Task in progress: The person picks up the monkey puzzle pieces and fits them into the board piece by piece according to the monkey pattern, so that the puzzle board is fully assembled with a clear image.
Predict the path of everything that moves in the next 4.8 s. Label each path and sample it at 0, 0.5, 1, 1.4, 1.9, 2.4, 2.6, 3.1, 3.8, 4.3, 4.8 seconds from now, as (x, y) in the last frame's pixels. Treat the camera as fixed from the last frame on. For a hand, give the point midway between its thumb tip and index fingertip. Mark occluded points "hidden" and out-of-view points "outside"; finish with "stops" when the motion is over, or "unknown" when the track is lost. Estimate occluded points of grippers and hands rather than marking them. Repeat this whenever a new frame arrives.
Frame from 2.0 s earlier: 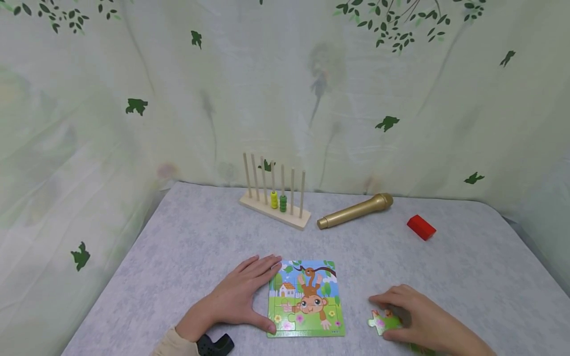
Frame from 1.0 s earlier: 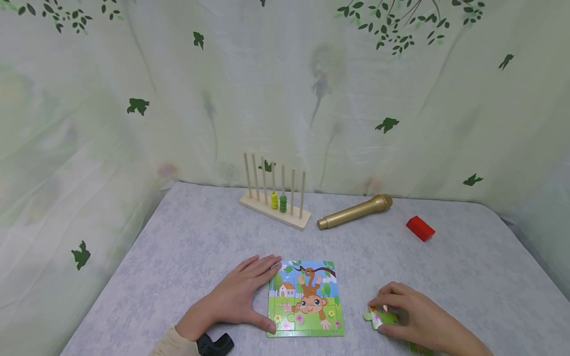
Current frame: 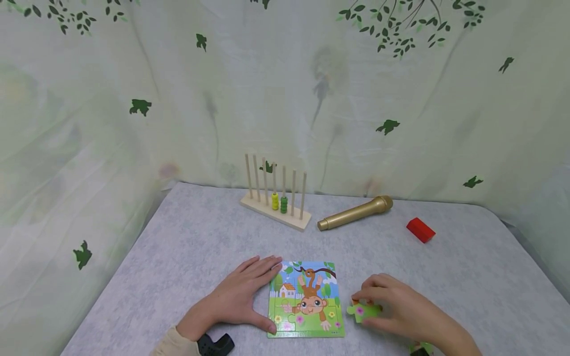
green puzzle piece with pink flower: (366, 311) (349, 303) (330, 309) (318, 315) (310, 318) stops
right hand: (346, 313) (331, 307) (312, 311) (302, 314) (292, 318) (289, 322) (290, 323) (291, 319) (299, 315) (321, 311) (341, 309)

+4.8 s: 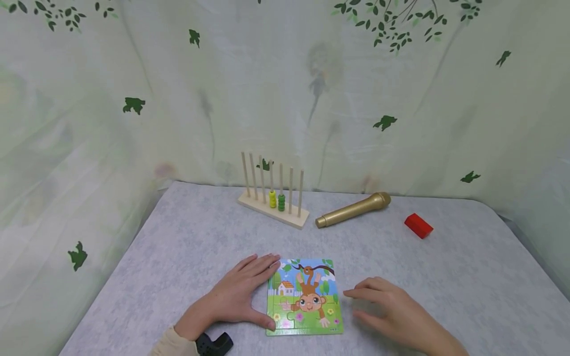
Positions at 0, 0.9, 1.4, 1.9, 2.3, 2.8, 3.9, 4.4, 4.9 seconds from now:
green puzzle piece with monkey ear and yellow flower: (419, 335) (419, 335) (419, 335) (419, 335) (417, 324) (404, 310) (394, 308) (382, 306) (365, 305)
right hand: (340, 306) (364, 313) (377, 320) (394, 322) (396, 320) (385, 311) (377, 309) (365, 307) (349, 307)

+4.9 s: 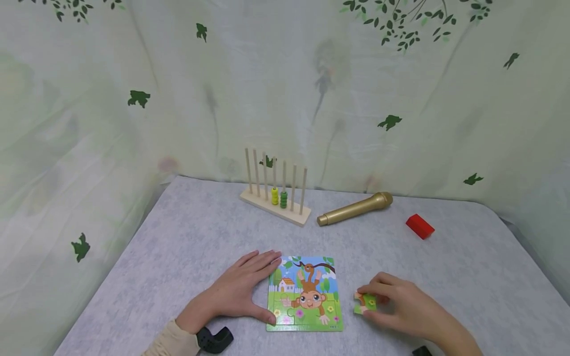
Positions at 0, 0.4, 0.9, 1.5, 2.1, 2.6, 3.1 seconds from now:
green puzzle piece with monkey ear and yellow flower: (365, 304) (350, 304) (335, 309) (330, 312) stops
right hand: (349, 305) (335, 306) (320, 312) (313, 313) (312, 313) (313, 311) (330, 290)

